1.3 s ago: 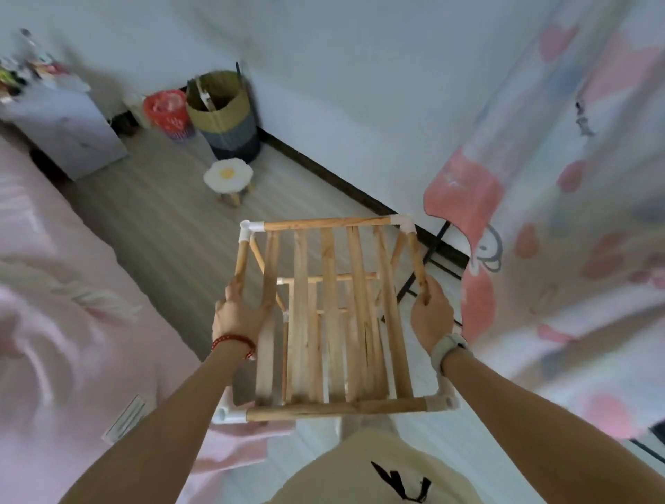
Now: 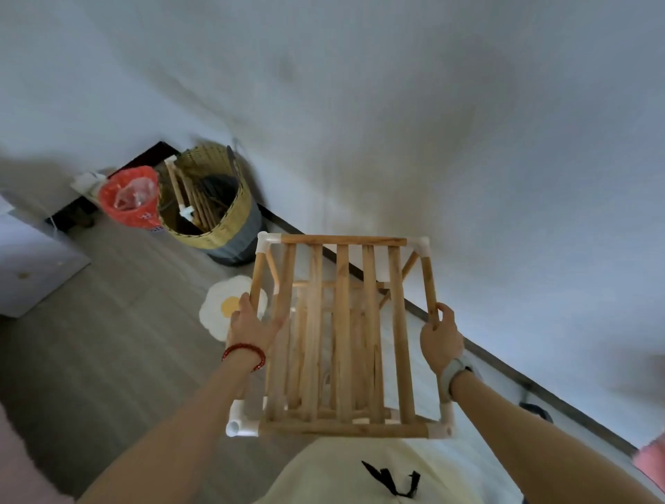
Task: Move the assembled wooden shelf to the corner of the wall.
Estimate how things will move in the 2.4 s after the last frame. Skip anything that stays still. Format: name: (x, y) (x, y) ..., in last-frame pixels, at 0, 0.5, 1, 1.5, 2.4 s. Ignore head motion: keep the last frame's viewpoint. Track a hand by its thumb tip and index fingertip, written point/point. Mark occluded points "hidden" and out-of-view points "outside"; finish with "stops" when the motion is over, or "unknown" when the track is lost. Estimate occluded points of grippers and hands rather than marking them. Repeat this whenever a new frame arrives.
wooden slatted shelf: (342, 333) (335, 282) (341, 267) (347, 266) (347, 266)
left hand: (285, 312)/(252, 298) (293, 255)/(279, 254) (307, 241)/(301, 235) (317, 242)/(309, 231) (327, 257)/(329, 237)
right hand: (432, 323)/(431, 309) (406, 299)/(406, 293) (402, 293)/(396, 289) (401, 293)/(402, 287) (387, 295)/(405, 276)

